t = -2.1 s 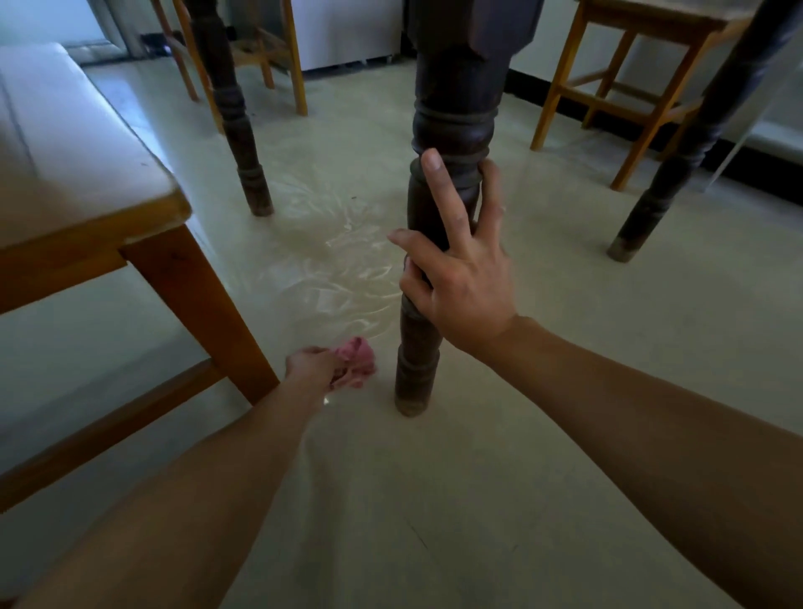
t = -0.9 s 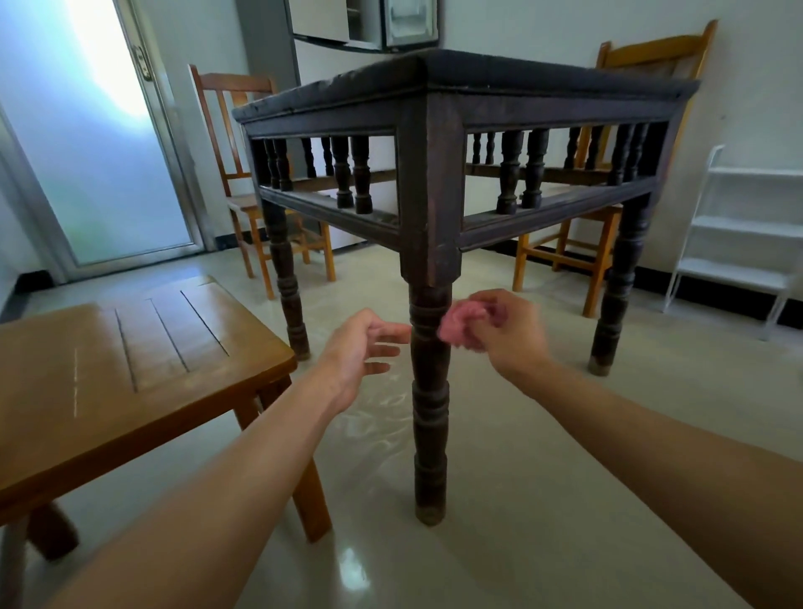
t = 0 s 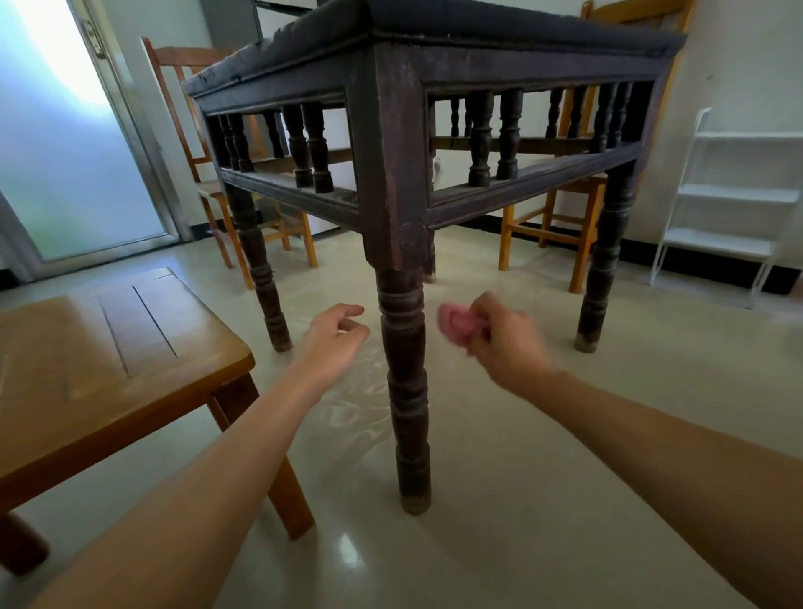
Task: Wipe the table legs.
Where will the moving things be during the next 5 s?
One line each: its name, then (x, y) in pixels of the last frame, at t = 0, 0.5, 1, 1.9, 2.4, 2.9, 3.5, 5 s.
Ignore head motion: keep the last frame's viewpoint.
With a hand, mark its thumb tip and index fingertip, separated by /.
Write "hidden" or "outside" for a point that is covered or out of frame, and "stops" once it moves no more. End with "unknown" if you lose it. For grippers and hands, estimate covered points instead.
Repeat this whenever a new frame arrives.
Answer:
pink cloth: (458, 323) (447, 342) (455, 354) (442, 405) (432, 444) (427, 491) (412, 542) outside
left hand: (366, 321)/(365, 303) (392, 323)/(383, 296) (408, 342)/(387, 301) (411, 378)/(404, 367) (422, 397)/(398, 363) (424, 409)/(408, 389) (425, 420)/(404, 392) outside
right hand: (467, 322)/(465, 309) (450, 342)/(444, 343) (455, 356)/(449, 358) (454, 402)/(446, 398) (440, 441)/(433, 438) (422, 492)/(411, 496) (415, 534)/(405, 545) outside

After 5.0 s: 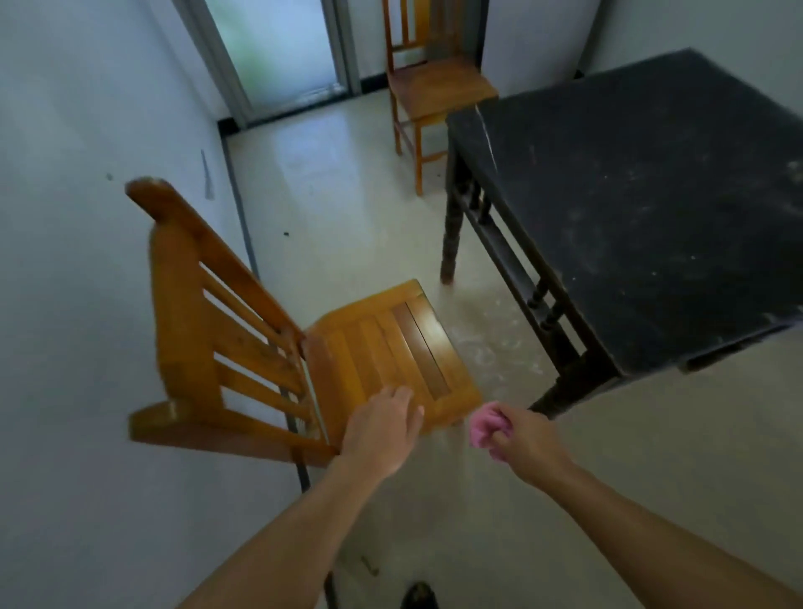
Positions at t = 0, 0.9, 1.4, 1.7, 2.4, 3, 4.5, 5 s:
pink cloth: (487, 427) (352, 268) (289, 256) (285, 245) (512, 134) (489, 54) (421, 98) (414, 185)
wooden slat-back chair: (351, 370) (345, 364) (311, 385) (301, 394) (383, 296) stops
left hand: (424, 399)/(415, 384) (232, 322)/(223, 292) (145, 352)/(142, 332) (145, 314)/(129, 322) (386, 132)/(366, 151) (402, 40)/(386, 55) (423, 57)/(426, 69) (437, 140)/(454, 149)
right hand: (499, 436)/(480, 434) (359, 266)/(352, 268) (293, 248)/(289, 252) (292, 240)/(286, 242) (515, 131)/(509, 128) (496, 55)/(491, 53) (420, 95)/(424, 99) (414, 186)/(420, 183)

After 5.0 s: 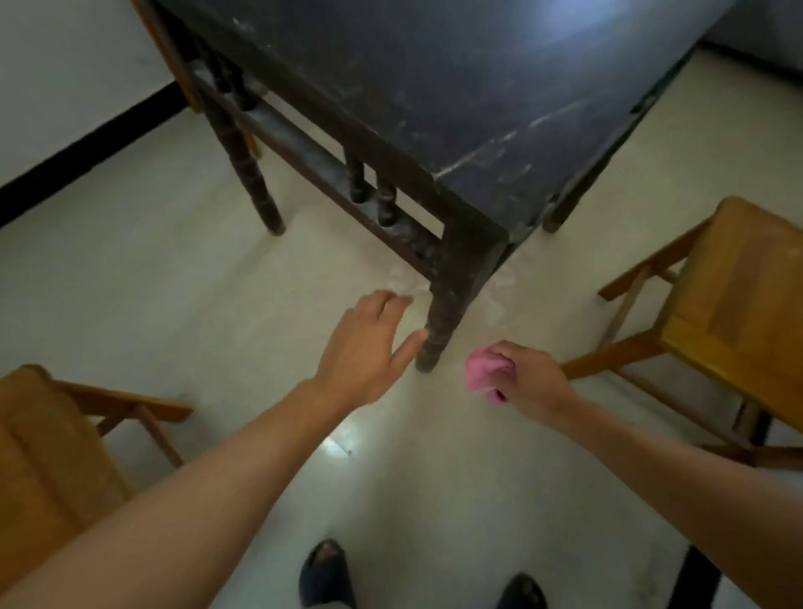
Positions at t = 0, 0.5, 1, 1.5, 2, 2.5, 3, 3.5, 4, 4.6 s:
pink cloth: (487, 373) (485, 300) (464, 324) (400, 379) (450, 352) (466, 349) (465, 348) (462, 347) (454, 349) (427, 396)
left hand: (427, 325)/(408, 296) (455, 283)/(443, 255) (452, 287)/(442, 258) (446, 284)/(437, 251) (441, 304)/(429, 275) (440, 324)/(438, 309) (440, 338)/(452, 317) (435, 348)/(450, 329) (432, 350)/(448, 334) (428, 351)/(447, 334)
right hand: (490, 370)/(478, 362) (479, 292)/(478, 290) (453, 329)/(454, 318) (408, 382)/(399, 378) (447, 350)/(445, 355) (463, 349)/(458, 344) (465, 345)/(460, 336) (459, 345)/(457, 341) (452, 347)/(451, 341) (436, 395)/(426, 389)

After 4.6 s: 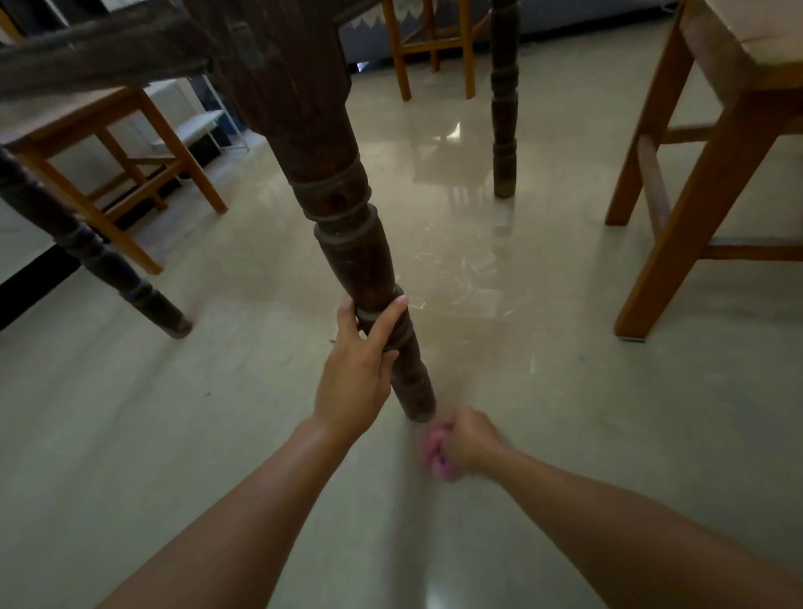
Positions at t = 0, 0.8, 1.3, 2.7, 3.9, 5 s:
pink cloth: (440, 451) (431, 484) (391, 374) (237, 187) (299, 289) (360, 368)
left hand: (391, 354)/(398, 295) (388, 352)/(401, 297) (382, 344)/(365, 318) (241, 196)/(220, 169) (296, 297)/(291, 278) (343, 372)/(347, 351)
right hand: (454, 442)/(433, 438) (429, 467)/(419, 475) (405, 371)/(397, 352) (373, 172)/(342, 45) (379, 292)/(334, 243) (376, 328)/(365, 315)

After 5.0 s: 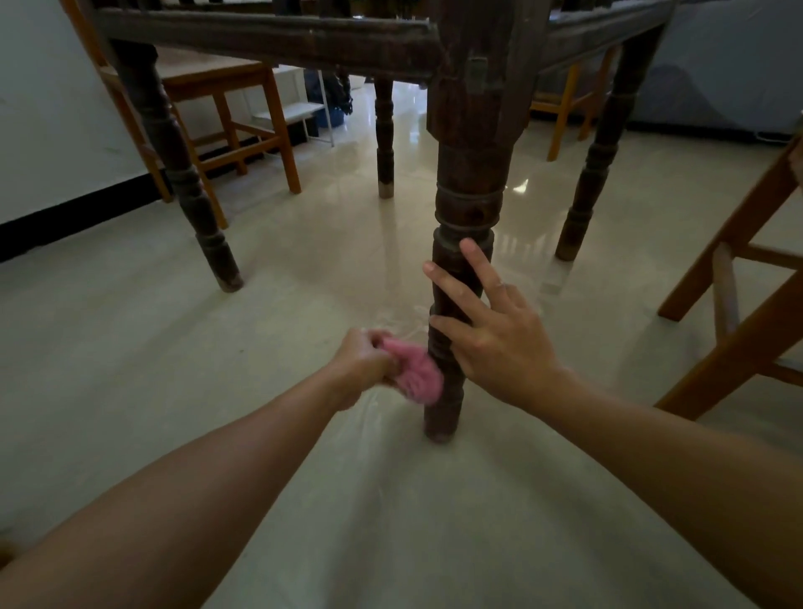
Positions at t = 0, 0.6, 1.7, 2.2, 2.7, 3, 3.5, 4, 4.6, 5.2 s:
pink cloth: (413, 370) (422, 406) (416, 438) (415, 491) (323, 540) (174, 593) hidden hidden outside outside
left hand: (397, 368)/(404, 351) (414, 410)/(420, 401) (408, 426)/(407, 420) (400, 475)/(414, 467) (308, 536)/(307, 529) (175, 563)/(165, 568) unknown
right hand: (448, 337)/(440, 322) (436, 350)/(424, 331) (432, 364)/(427, 358) (438, 369)/(432, 363) (453, 419)/(452, 401) (436, 432)/(422, 398) unknown

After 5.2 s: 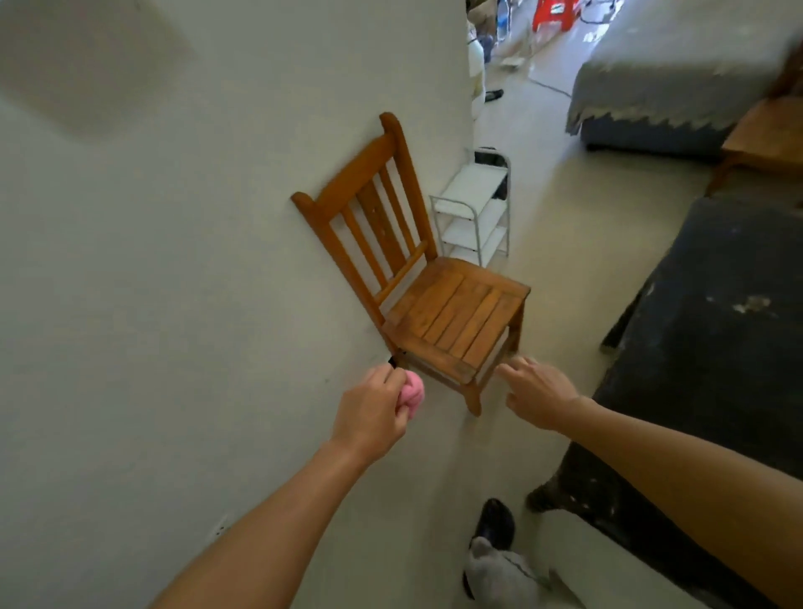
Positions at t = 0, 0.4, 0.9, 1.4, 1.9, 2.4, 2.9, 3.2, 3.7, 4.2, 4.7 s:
pink cloth: (410, 393) (425, 349) (431, 402) (496, 460) (540, 482) (541, 459) (548, 460) (537, 478) (538, 472) (551, 455) (540, 485)
left hand: (401, 413)/(403, 402) (419, 352)/(423, 346) (425, 400)/(432, 397) (493, 460)/(498, 456) (541, 487)/(543, 473) (543, 460)/(543, 457) (547, 465)/(548, 460) (538, 480)/(537, 485) (543, 479)/(544, 477) (550, 460)/(546, 458) (539, 486)/(539, 490)
right hand: (502, 389)/(490, 366) (502, 388)/(499, 370) (480, 477)/(500, 463) (543, 499)/(588, 517) (560, 502)/(598, 509) (555, 500)/(600, 513) (555, 499)/(599, 521) (553, 498)/(582, 513) (551, 499)/(582, 511) (548, 494)/(563, 500) (560, 517)/(559, 503)

